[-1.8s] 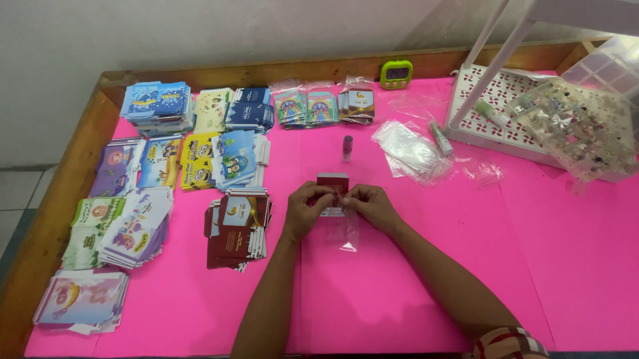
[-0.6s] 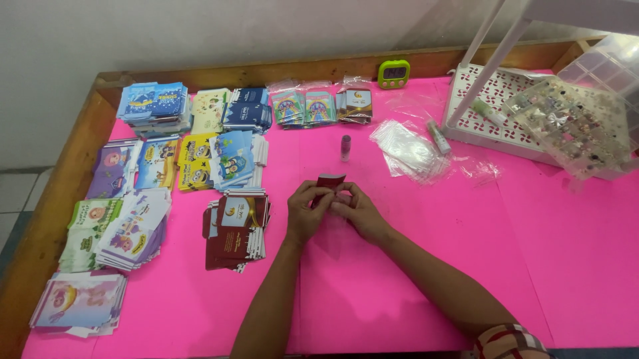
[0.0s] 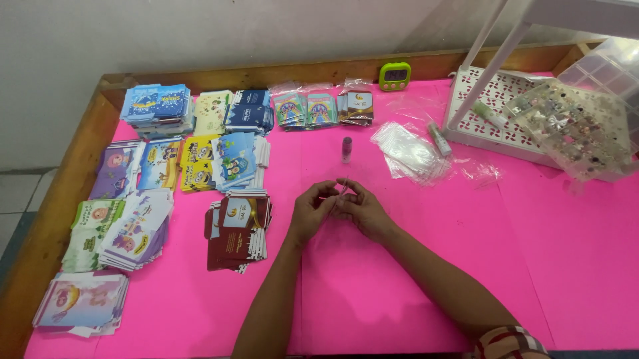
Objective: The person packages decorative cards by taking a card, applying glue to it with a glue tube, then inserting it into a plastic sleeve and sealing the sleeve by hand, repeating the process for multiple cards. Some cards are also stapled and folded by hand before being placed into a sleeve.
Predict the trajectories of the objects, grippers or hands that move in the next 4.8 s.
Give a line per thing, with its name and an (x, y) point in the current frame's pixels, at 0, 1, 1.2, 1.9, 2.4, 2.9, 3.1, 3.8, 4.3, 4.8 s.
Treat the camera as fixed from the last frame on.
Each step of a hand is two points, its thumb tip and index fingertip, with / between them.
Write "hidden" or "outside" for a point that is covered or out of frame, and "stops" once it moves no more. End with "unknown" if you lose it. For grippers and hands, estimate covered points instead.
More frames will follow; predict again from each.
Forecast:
maroon and gold card envelope: (327, 195) (314, 175) (318, 174) (323, 181) (329, 178) (335, 187) (336, 188) (341, 205) (352, 218) (347, 213)
clear plastic sleeve: (334, 219) (333, 229) (333, 229) (352, 220) (353, 220) (353, 218) (353, 217) (353, 221) (352, 216) (347, 211)
left hand: (335, 199)/(336, 183) (310, 184)/(308, 173) (310, 185)/(311, 168) (319, 194)/(323, 182) (317, 188)/(307, 166) (320, 195)/(315, 175) (320, 196)/(316, 175) (326, 196)/(328, 188) (343, 207)/(340, 198) (332, 200)/(334, 195)
right hand: (337, 204)/(338, 179) (333, 211)/(336, 209) (333, 211)/(337, 209) (344, 192)/(345, 192) (346, 196)/(345, 192) (351, 194)/(351, 188) (349, 196)/(346, 188) (348, 211)/(342, 198) (347, 201)/(343, 189) (348, 206)/(342, 196)

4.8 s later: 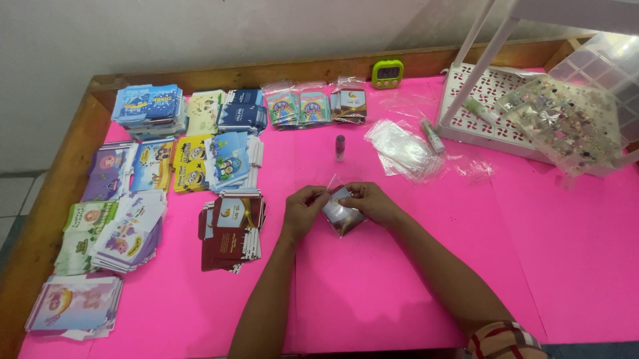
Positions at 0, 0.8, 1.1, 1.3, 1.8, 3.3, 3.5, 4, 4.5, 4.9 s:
maroon and gold card envelope: (342, 210) (341, 205) (367, 181) (388, 152) (359, 108) (347, 106) stops
clear plastic sleeve: (342, 208) (340, 203) (367, 180) (388, 150) (359, 105) (347, 104) stops
maroon and gold card envelope: (230, 228) (230, 228) (230, 228) (230, 228) (230, 228) (230, 228) (230, 228) (229, 233) (272, 183) (329, 201)
purple glue stick: (339, 148) (339, 148) (339, 148) (339, 148) (339, 148) (339, 148) (339, 148) (342, 150) (340, 148) (354, 146)
left hand: (327, 197)/(329, 192) (326, 196)/(322, 190) (318, 187)/(317, 187) (321, 194)/(320, 192) (324, 198)/(325, 197) (296, 188)/(302, 184) (259, 203)/(260, 189) (255, 215)/(254, 208) (273, 191)/(275, 186) (322, 182)/(327, 164)
right hand: (343, 203)/(337, 194) (345, 212)/(339, 204) (371, 187)/(369, 178) (387, 166)/(412, 145) (361, 130)/(367, 103) (353, 162)/(369, 142) (337, 167)/(360, 140) (337, 161)/(348, 142) (343, 156)/(344, 143) (362, 146)/(376, 128)

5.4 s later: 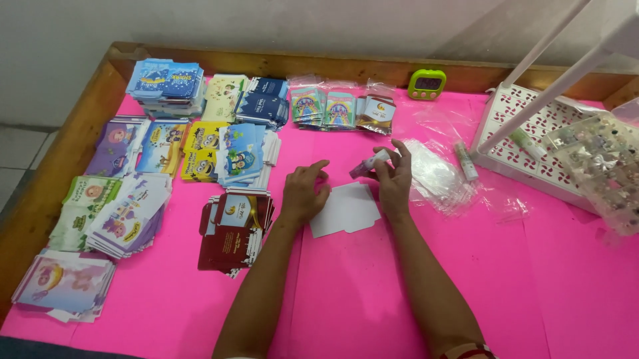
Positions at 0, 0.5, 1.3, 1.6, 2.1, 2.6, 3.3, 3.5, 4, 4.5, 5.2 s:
purple glue stick: (369, 164) (339, 179) (349, 176) (357, 172) (378, 168) (367, 172) (370, 185) (371, 190) (375, 203) (389, 210) (389, 170)
left hand: (325, 186)/(328, 162) (323, 194)/(330, 167) (322, 192)/(332, 172) (338, 194)/(338, 179) (341, 197)/(339, 181) (339, 194)/(351, 183) (336, 195)/(351, 185) (335, 193)/(350, 185) (334, 192)/(348, 180) (343, 193)/(342, 181) (347, 199)/(342, 183)
right hand: (377, 160)/(392, 140) (336, 179)/(340, 162) (346, 182)/(349, 160) (355, 180)/(359, 156) (371, 172)/(382, 148) (363, 179)/(367, 157) (365, 191)/(371, 169) (366, 197)/(373, 174) (370, 210)/(378, 187) (391, 214)/(393, 202) (381, 177)/(392, 163)

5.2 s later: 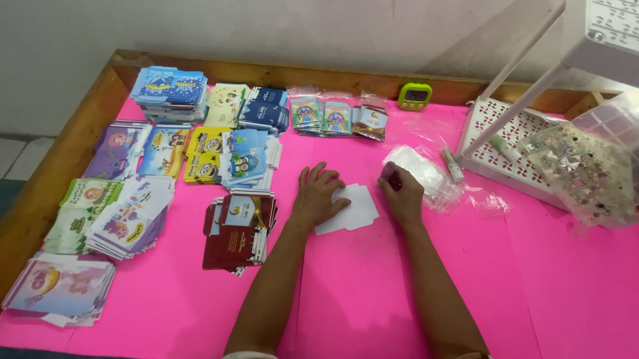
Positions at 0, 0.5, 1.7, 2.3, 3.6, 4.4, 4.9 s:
left hand: (347, 201)/(342, 186) (345, 200)/(344, 190) (346, 193)/(348, 193) (340, 194)/(355, 190) stops
right hand: (379, 180)/(389, 168) (380, 179)/(387, 178) (363, 202)/(359, 190) (372, 198)/(372, 181) (370, 202)/(366, 193) (365, 202)/(366, 191) (367, 202)/(367, 185)

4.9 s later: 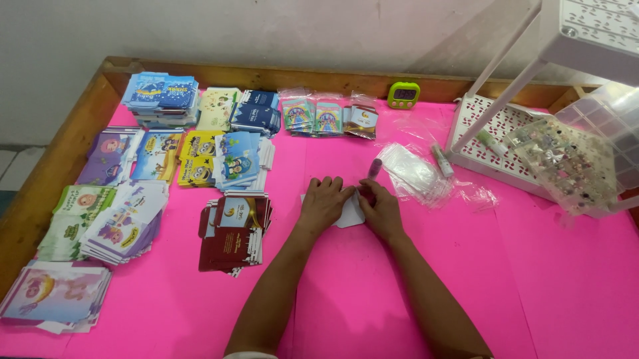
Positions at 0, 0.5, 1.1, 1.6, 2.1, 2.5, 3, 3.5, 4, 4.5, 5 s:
maroon and gold card envelope: (346, 208) (345, 209) (345, 210) (342, 208) (344, 206) (341, 203) (331, 206) (342, 206) stops
left hand: (340, 189)/(352, 188) (338, 190)/(351, 186) (340, 188)/(352, 188) (340, 188)/(351, 185) (347, 188)/(357, 191) (338, 185)/(342, 182) (318, 197)/(307, 191) (315, 186)/(316, 172) (337, 207)/(343, 194) (339, 205)/(344, 197) (339, 213)/(342, 186)
right hand: (361, 199)/(360, 183) (358, 202)/(355, 192) (359, 204)/(355, 204) (358, 208)/(353, 208) (362, 216)/(353, 204) (363, 215)/(354, 205) (361, 214)/(358, 208) (362, 215)/(358, 207) (361, 218)/(361, 215) (352, 219)/(352, 208) (352, 219)/(354, 211)

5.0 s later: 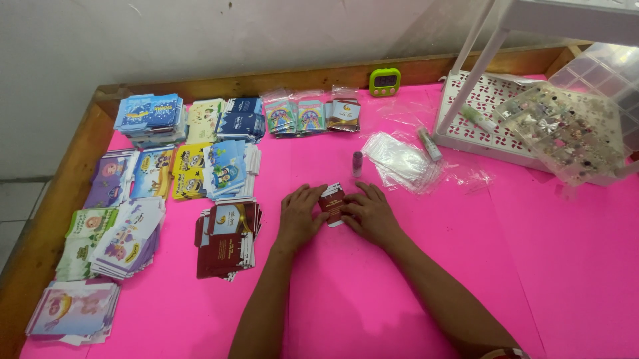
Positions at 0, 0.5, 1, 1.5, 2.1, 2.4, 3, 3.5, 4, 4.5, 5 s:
maroon and gold card envelope: (332, 204) (333, 205) (336, 210) (333, 210) (336, 214) (336, 215) (333, 215) (326, 212) (326, 209) (316, 183) (323, 189)
clear plastic sleeve: hidden hidden hidden hidden hidden hidden (406, 179) (327, 232) (331, 229) (343, 229) (344, 229)
left hand: (329, 214)/(328, 186) (334, 224)/(324, 183) (315, 199)/(313, 179) (325, 207)/(316, 179) (328, 210)/(326, 186) (329, 211)/(328, 188) (325, 209)/(331, 196) (324, 201)/(327, 199) (328, 203)/(328, 199) (305, 193)/(302, 175) (317, 199)/(311, 182)
right hand: (342, 218)/(344, 210) (343, 218)/(343, 207) (349, 205)/(350, 204) (392, 175)/(389, 171) (404, 172)/(412, 165) (411, 173)/(411, 172) (404, 167)/(403, 167) (333, 223)/(327, 222) (344, 212)/(343, 199) (344, 218)/(342, 203) (342, 212)/(344, 209)

